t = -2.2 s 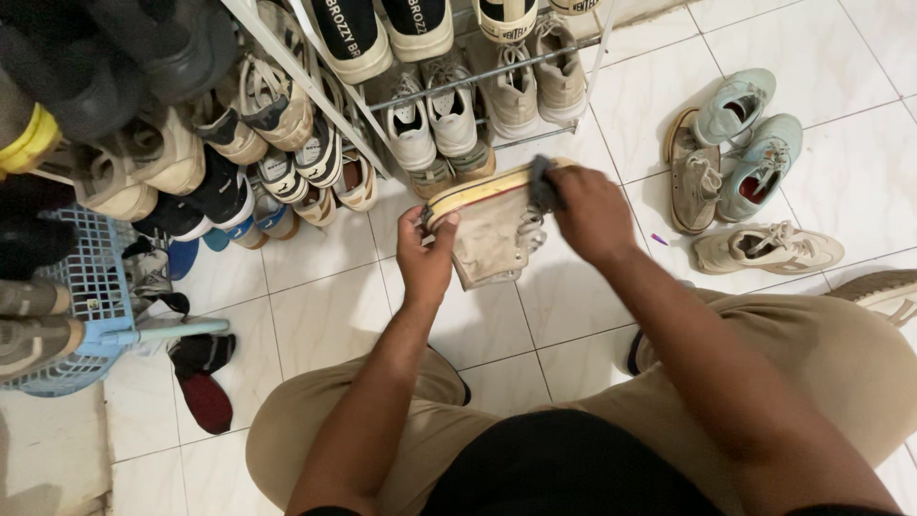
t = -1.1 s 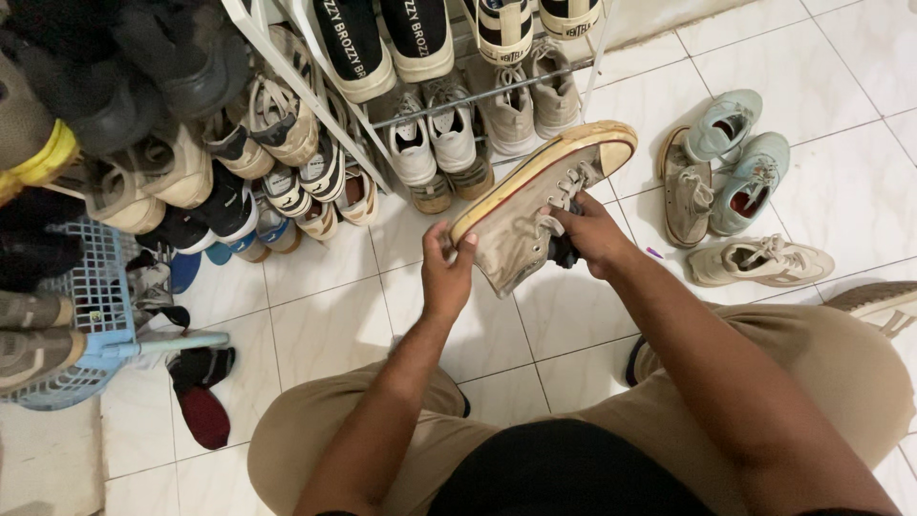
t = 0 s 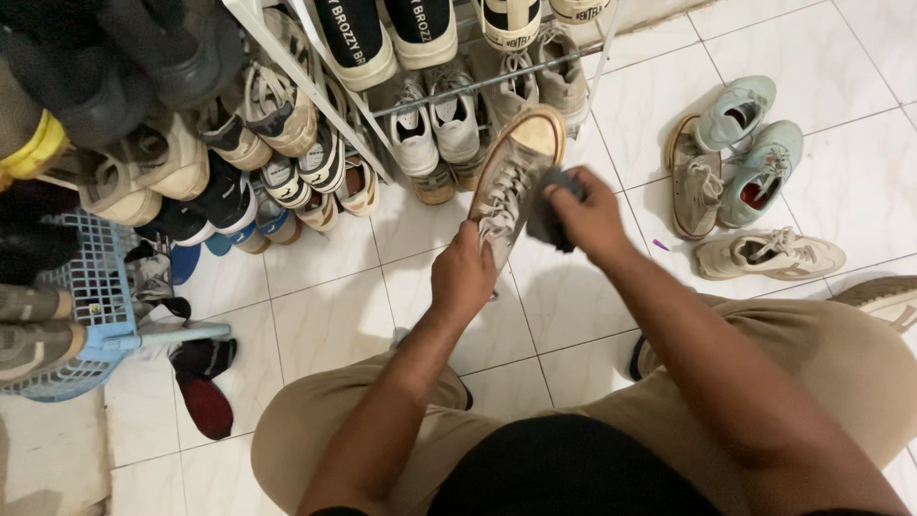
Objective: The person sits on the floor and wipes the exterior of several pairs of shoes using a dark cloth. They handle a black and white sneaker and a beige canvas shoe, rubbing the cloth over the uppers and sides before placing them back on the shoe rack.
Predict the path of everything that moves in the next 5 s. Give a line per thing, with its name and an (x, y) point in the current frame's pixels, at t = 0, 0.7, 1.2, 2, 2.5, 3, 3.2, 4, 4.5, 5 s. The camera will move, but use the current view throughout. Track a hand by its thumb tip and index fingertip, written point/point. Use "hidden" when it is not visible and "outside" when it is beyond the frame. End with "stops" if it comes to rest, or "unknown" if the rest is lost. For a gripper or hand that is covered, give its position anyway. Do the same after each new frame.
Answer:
beige canvas high-top sneaker: (509, 189) (506, 219) (518, 225) (522, 246) (518, 241) (521, 258) (513, 257) stops
dark cloth: (552, 211) (514, 231) (584, 190) (592, 191) (575, 199) (575, 214) (551, 238) (547, 238) (535, 235) (530, 228)
left hand: (492, 245)/(479, 233) (478, 242)/(466, 240) (494, 247)/(479, 244) (499, 263)/(485, 257) (494, 262)/(483, 256) (491, 271)/(492, 252) (492, 269)/(494, 246) (492, 276)/(497, 251) (494, 271)/(492, 258) (498, 272)/(501, 257)
right hand: (552, 189)/(557, 187) (515, 261)/(517, 224) (574, 202)/(597, 173) (585, 206)/(604, 179) (581, 218)/(581, 200) (581, 223)/(575, 207) (557, 252)/(551, 222) (555, 268)/(554, 211) (546, 254)/(531, 220) (555, 244)/(541, 217)

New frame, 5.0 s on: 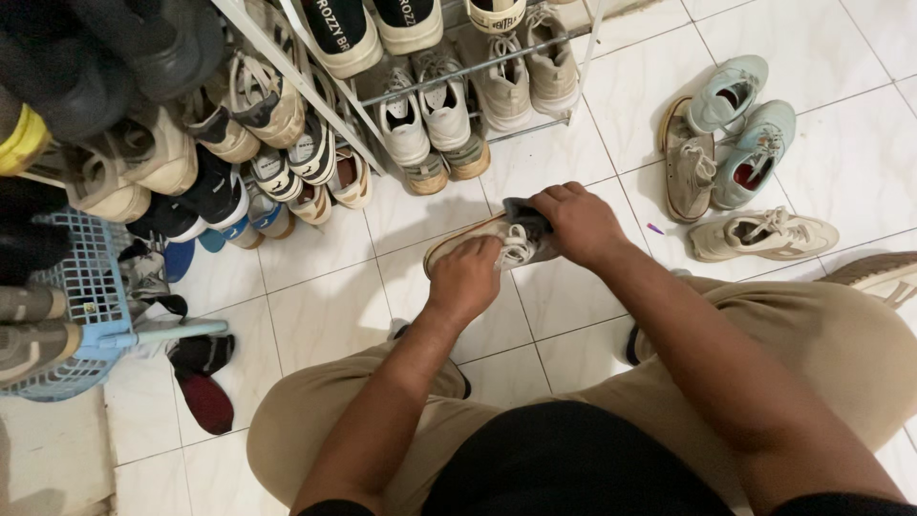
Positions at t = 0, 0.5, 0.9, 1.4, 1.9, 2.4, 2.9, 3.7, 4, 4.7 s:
beige canvas high-top sneaker: (504, 248) (501, 249) (509, 243) (516, 234) (489, 206) (510, 225) (490, 216) (493, 219) (499, 230) (506, 244)
dark cloth: (524, 216) (516, 220) (558, 206) (568, 186) (490, 250) (560, 186) (488, 277) (487, 285) (537, 223) (571, 198)
left hand: (494, 262)/(496, 247) (495, 264)/(497, 245) (492, 261)/(496, 245) (484, 251)/(475, 236) (470, 232)/(462, 235) (492, 241)/(483, 241) (473, 235)/(464, 233) (478, 239)/(468, 235) (483, 244)/(474, 239) (489, 254)/(484, 245)
right hand: (550, 231)/(535, 205) (529, 243)/(515, 206) (578, 215)/(554, 199) (584, 204)/(571, 187) (507, 273)/(489, 240) (567, 208)/(564, 176) (514, 304)/(485, 281) (511, 300)/(487, 293) (559, 236)/(542, 223) (581, 225)/(580, 200)

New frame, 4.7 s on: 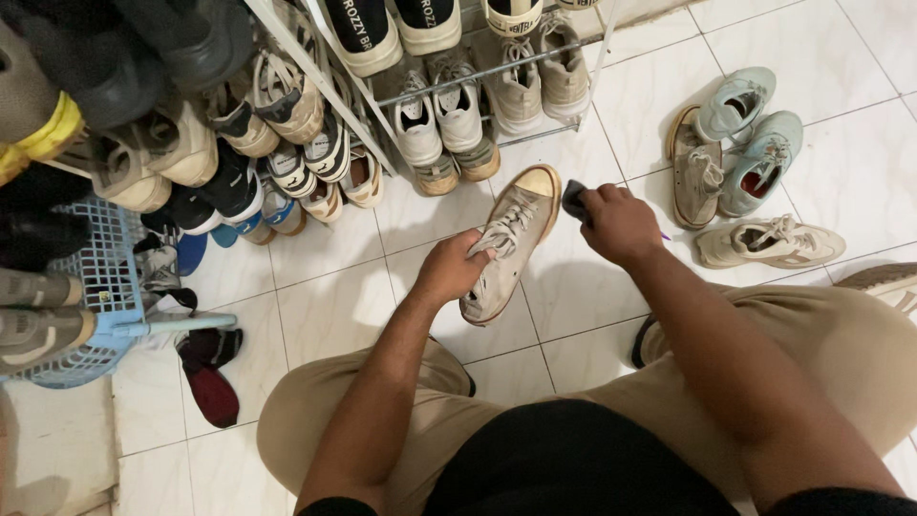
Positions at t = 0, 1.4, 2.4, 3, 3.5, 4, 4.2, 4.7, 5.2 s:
beige canvas high-top sneaker: (510, 244) (510, 255) (515, 248) (517, 242) (505, 238) (501, 229) stops
dark cloth: (575, 201) (530, 221) (556, 209) (562, 199) (536, 214) (531, 212) (527, 222) (526, 243) (531, 226)
left hand: (493, 253)/(488, 244) (499, 261)/(493, 252) (495, 257)/(488, 249) (495, 255)/(486, 247) (488, 244)/(479, 242) stops
right hand: (583, 227)/(583, 202) (554, 240)/(536, 216) (568, 226)/(564, 208) (571, 220)/(568, 199) (549, 237)/(545, 211) (541, 237)/(536, 210) (537, 249)/(531, 222) (544, 251)/(527, 231) (537, 246)/(535, 222)

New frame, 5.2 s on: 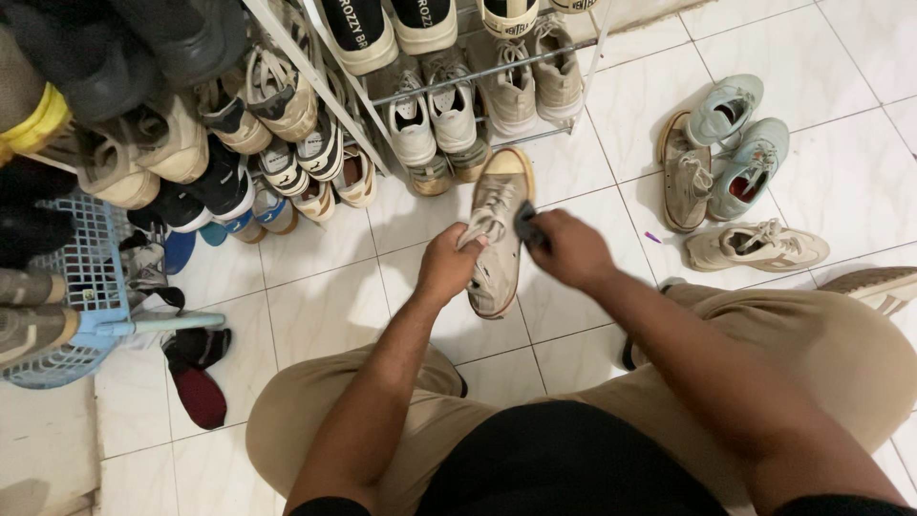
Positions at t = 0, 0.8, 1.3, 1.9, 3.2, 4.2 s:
beige canvas high-top sneaker: (496, 229) (504, 235) (500, 234) (486, 217) (462, 210) (465, 209)
dark cloth: (529, 228) (551, 202) (538, 217) (495, 269) (526, 270) (501, 262)
left hand: (483, 240)/(475, 241) (489, 245)/(483, 238) (487, 243)/(480, 242) (470, 229)/(464, 227) (447, 215)/(449, 218) (460, 220)/(462, 223)
right hand: (534, 248)/(532, 223) (561, 219)/(560, 197) (542, 232)/(545, 212) (515, 296)/(502, 271) (530, 275)/(526, 258) (530, 272)/(510, 252)

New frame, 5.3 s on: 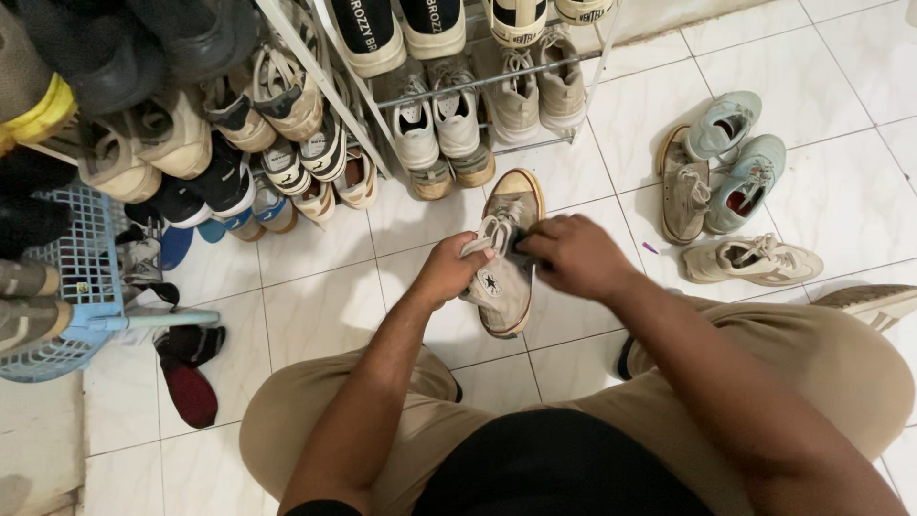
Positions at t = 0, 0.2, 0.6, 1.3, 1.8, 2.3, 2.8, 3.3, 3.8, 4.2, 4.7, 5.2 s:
beige canvas high-top sneaker: (504, 255) (504, 252) (505, 242) (503, 248) (505, 234) (507, 253) (534, 278) (539, 286) (529, 285) (517, 263) (485, 247) (496, 253)
dark cloth: (521, 247) (526, 256) (499, 280) (540, 242) (529, 230) (544, 216) (523, 234) (526, 241) (543, 253) (533, 243) (578, 265) (562, 280)
left hand: (492, 252)/(490, 246) (492, 255)/(491, 254) (487, 254)/(486, 249) (489, 258)/(486, 254) (481, 261)/(480, 254) (490, 269)/(502, 253) (519, 286)/(529, 273) (522, 290)/(535, 276) (510, 281)/(522, 265) (502, 271)/(511, 252) (462, 249)/(468, 232) (476, 259)/(469, 253)
right hand: (541, 268)/(526, 248) (550, 269)/(526, 237) (533, 293)/(508, 258) (559, 256)/(542, 238) (549, 257)/(536, 233) (556, 243)/(548, 216) (542, 251)/(524, 215) (543, 259)/(528, 233) (560, 267)/(545, 248) (553, 256)/(536, 235) (592, 269)/(586, 269) (570, 279)/(562, 272)

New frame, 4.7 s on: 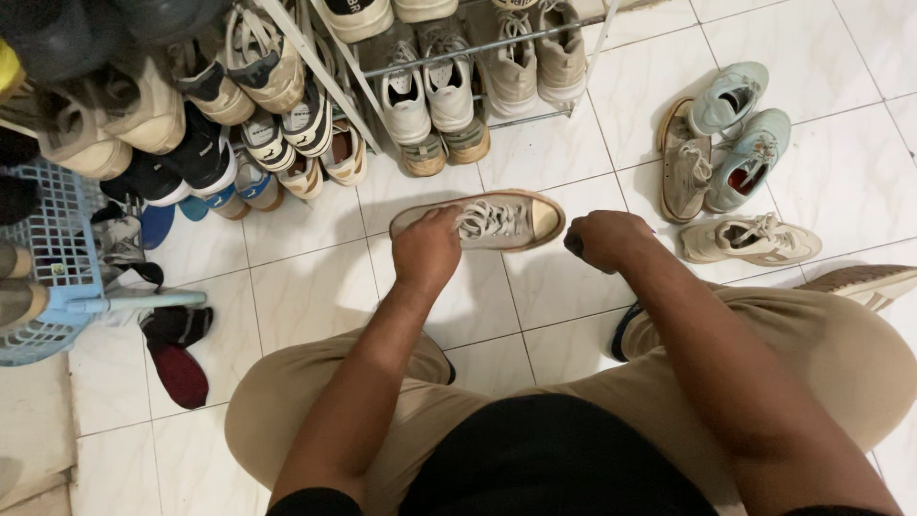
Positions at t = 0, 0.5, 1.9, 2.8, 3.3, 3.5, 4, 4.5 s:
beige canvas high-top sneaker: (479, 224) (490, 229) (521, 158) (521, 158) (519, 156) (521, 164) (511, 153) (479, 173)
dark cloth: (575, 244) (557, 259) (531, 206) (527, 212) (520, 190) (523, 202) (528, 239) (516, 260)
left hand: (455, 226)/(461, 207) (469, 236)/(462, 229) (507, 149)/(503, 151) (517, 146)/(517, 161) (514, 148)/(512, 151) (514, 154)/(512, 160) (510, 183)/(507, 184) (472, 216)/(468, 217)
right hand: (588, 248)/(582, 247) (565, 257)/(558, 250) (533, 210)/(540, 175) (526, 204)/(538, 178) (516, 177)/(531, 143) (519, 194)/(538, 160) (521, 225)/(519, 195) (514, 253)/(490, 226)

